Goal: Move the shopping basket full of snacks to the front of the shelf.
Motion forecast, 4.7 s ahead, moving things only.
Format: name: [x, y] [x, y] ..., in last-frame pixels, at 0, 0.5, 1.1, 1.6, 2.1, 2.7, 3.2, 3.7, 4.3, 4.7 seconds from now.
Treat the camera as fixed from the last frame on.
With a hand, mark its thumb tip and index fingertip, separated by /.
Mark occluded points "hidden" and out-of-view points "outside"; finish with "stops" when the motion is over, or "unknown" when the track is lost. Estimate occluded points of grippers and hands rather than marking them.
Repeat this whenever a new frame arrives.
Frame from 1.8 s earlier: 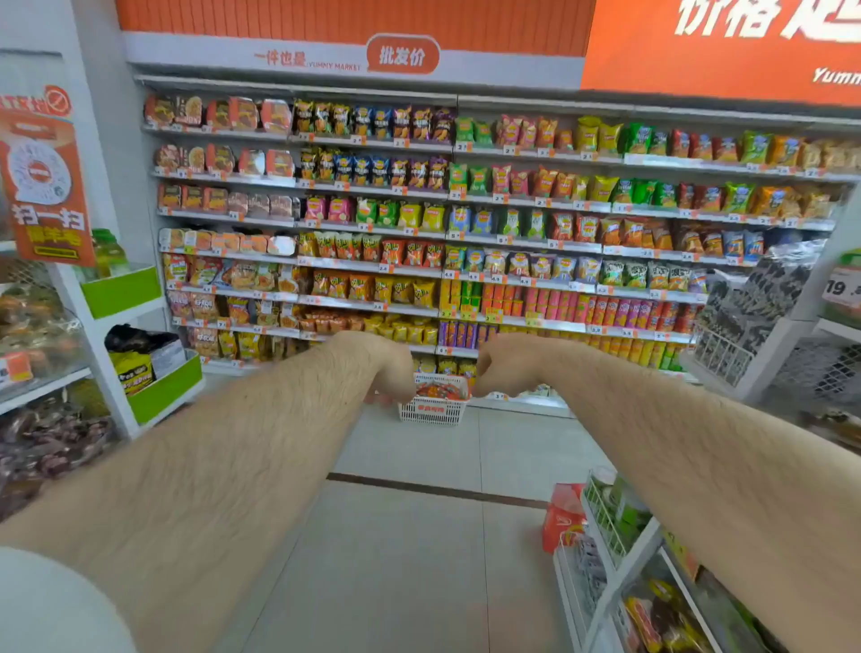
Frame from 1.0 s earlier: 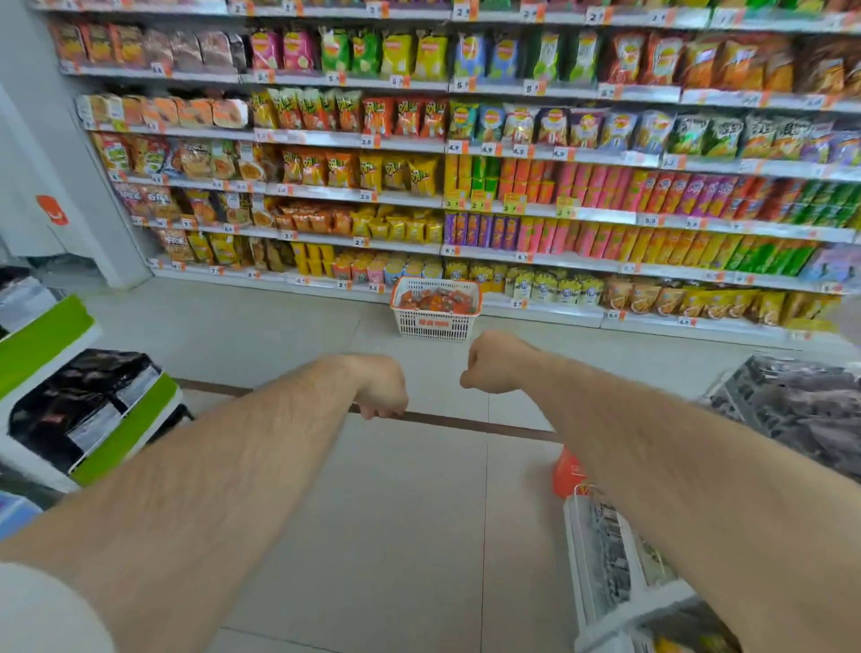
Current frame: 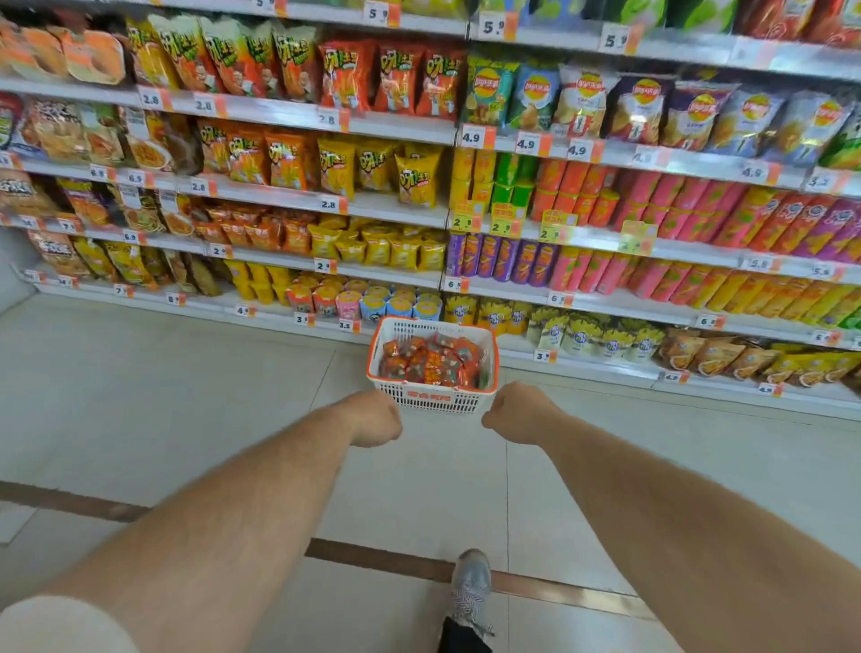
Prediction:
white shopping basket with orange handles: [433, 365] [433, 365] [433, 365] [434, 358] [440, 371] [433, 358] [434, 355] [408, 352] [326, 494] outside
left hand: [389, 426]/[392, 439] [448, 315]/[448, 324] [460, 324]/[462, 326] [446, 341]/[447, 343] [389, 340]/[365, 337] [429, 325]/[429, 325] unknown
right hand: [488, 415]/[489, 415] [496, 309]/[495, 316] [488, 331]/[492, 334] [473, 328]/[474, 331] [420, 336]/[422, 339] [437, 322]/[438, 326] [445, 323]/[446, 326] [412, 298]/[413, 297] [288, 429]/[291, 439] outside

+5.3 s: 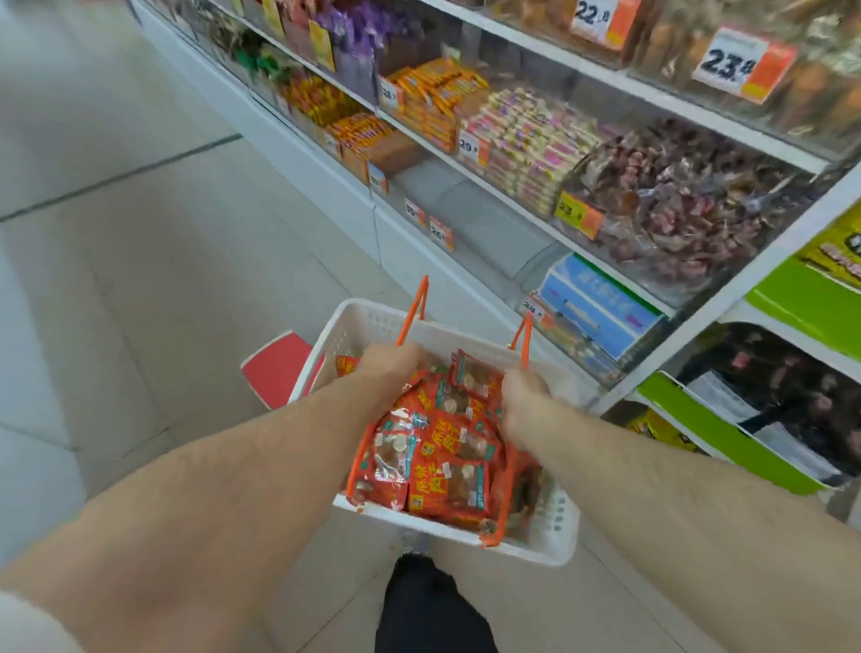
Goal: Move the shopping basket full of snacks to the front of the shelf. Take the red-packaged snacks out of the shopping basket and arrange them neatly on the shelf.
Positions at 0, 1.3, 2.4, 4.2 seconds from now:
white shopping basket with orange handles: [441, 431] [353, 226] [384, 248] [344, 251]
left hand: [421, 362]/[417, 364] [367, 217]/[366, 225] [375, 254]/[374, 245] [386, 221]/[384, 223]
right hand: [516, 369]/[499, 378] [413, 264]/[411, 264] [413, 285]/[411, 293] [394, 289]/[414, 291]

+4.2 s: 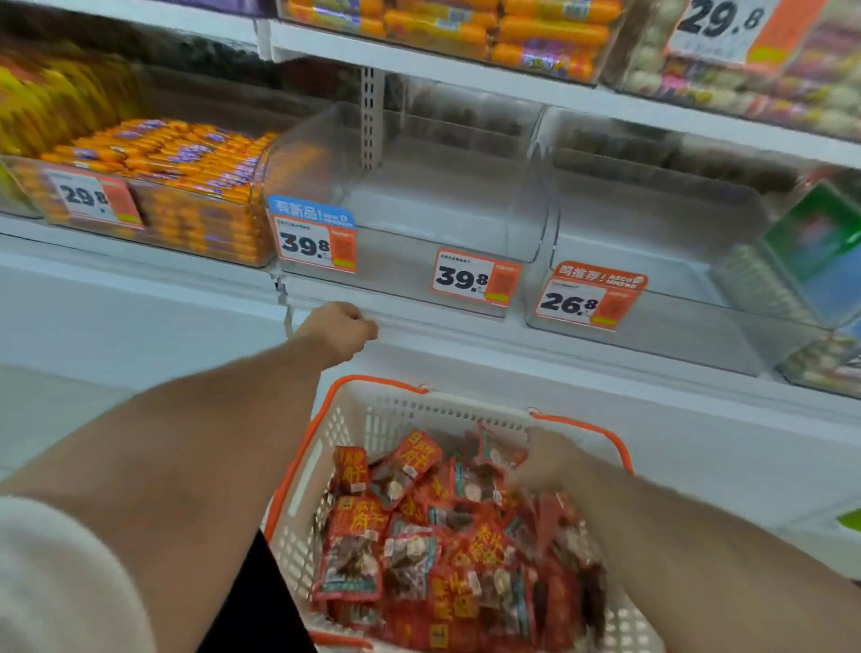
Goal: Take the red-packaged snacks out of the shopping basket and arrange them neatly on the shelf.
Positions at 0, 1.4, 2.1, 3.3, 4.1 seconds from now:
red snack packet: hidden [532, 288] [557, 254] [619, 213] [568, 196]
left hand: [373, 329]/[367, 338] [529, 284]/[538, 274] [562, 184]/[563, 144] [573, 156]/[550, 157] [555, 187]/[577, 165]
right hand: [503, 485]/[521, 456] [542, 280]/[509, 317] [570, 254]/[548, 234] [640, 208]/[648, 200] [580, 206]/[574, 206]

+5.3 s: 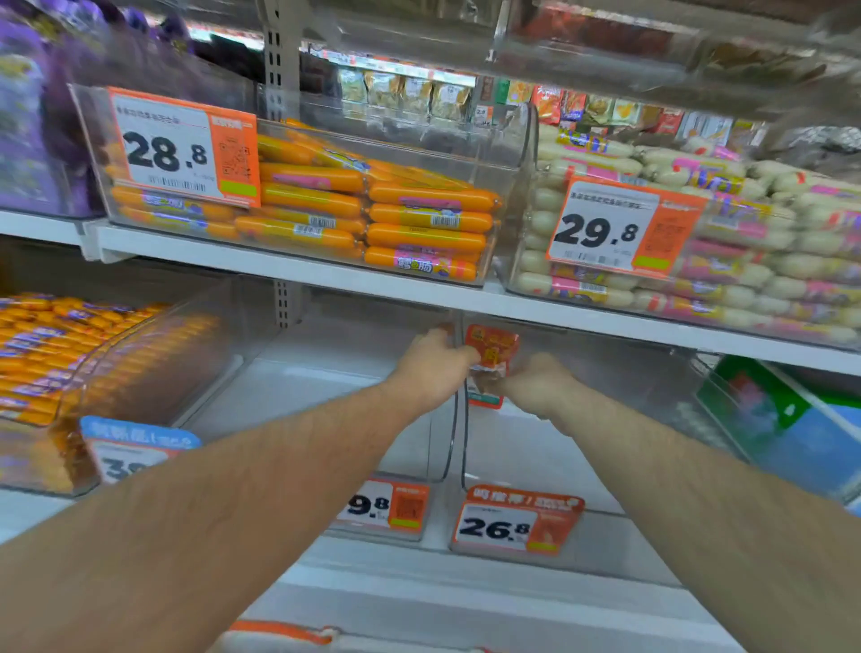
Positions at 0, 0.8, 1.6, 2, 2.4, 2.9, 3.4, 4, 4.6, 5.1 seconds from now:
red snack packet: outside outside outside outside outside [506, 545] [535, 396] [495, 368] [492, 361] [490, 360]
left hand: [483, 349]/[465, 336] outside [382, 629]/outside outside/[403, 617] outside/[442, 584] [464, 417]/[445, 459] [480, 399]/[472, 353] stops
right hand: [480, 374]/[503, 386] outside outside outside/[438, 639] outside [522, 529]/[487, 524] [539, 396]/[547, 397] [497, 369]/[498, 382] [483, 373]/[492, 383] [477, 382]/[485, 386]

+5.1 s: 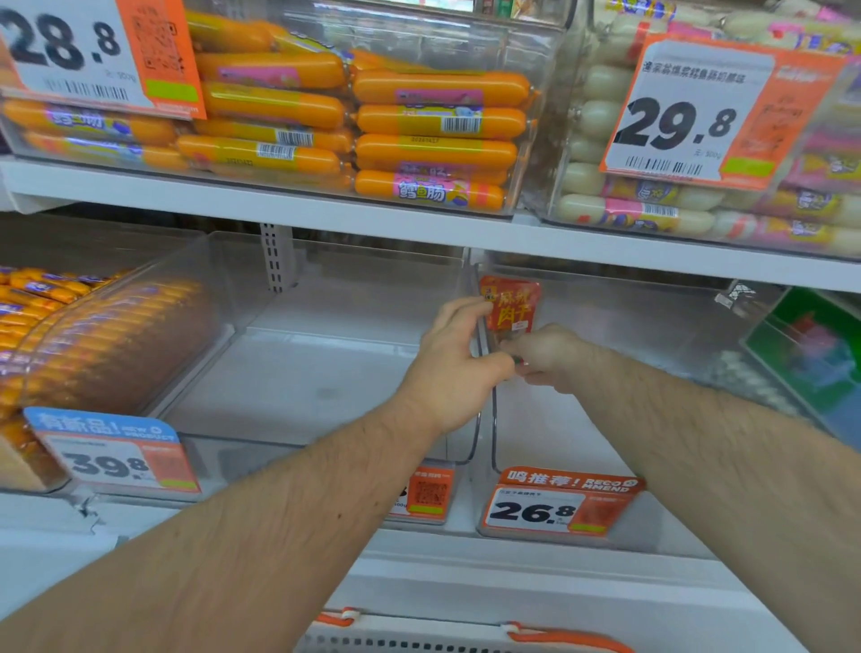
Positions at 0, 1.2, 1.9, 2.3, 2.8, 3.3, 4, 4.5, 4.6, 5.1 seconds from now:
red snack packet: outside outside outside outside outside [523, 572] [619, 410] [537, 332] [523, 328] [509, 325]
left hand: [511, 360]/[495, 304] outside outside outside outside outside/[484, 619] [497, 371]/[487, 352] [519, 383]/[496, 312] stops
right hand: [496, 341]/[504, 345] outside outside outside outside [514, 552]/[506, 510] [627, 397]/[602, 392] [547, 335]/[553, 329] [532, 332]/[538, 328] [512, 331]/[527, 340]

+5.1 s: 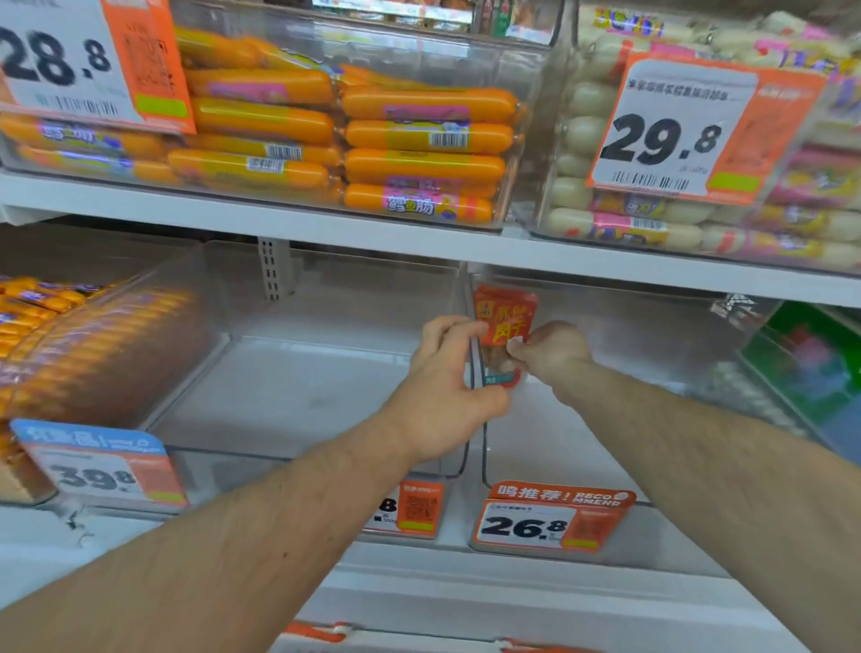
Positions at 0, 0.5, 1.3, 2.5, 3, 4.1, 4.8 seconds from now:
red snack packet: outside outside outside outside outside outside [625, 427]
left hand: [508, 398]/[492, 326] [507, 393]/[491, 322] [485, 625]/[487, 575] outside outside outside [512, 397]/[500, 391]
right hand: [506, 341]/[522, 349] [491, 354]/[499, 347] [539, 472]/[551, 492] outside outside [515, 595]/[495, 573] [608, 410]/[593, 406]

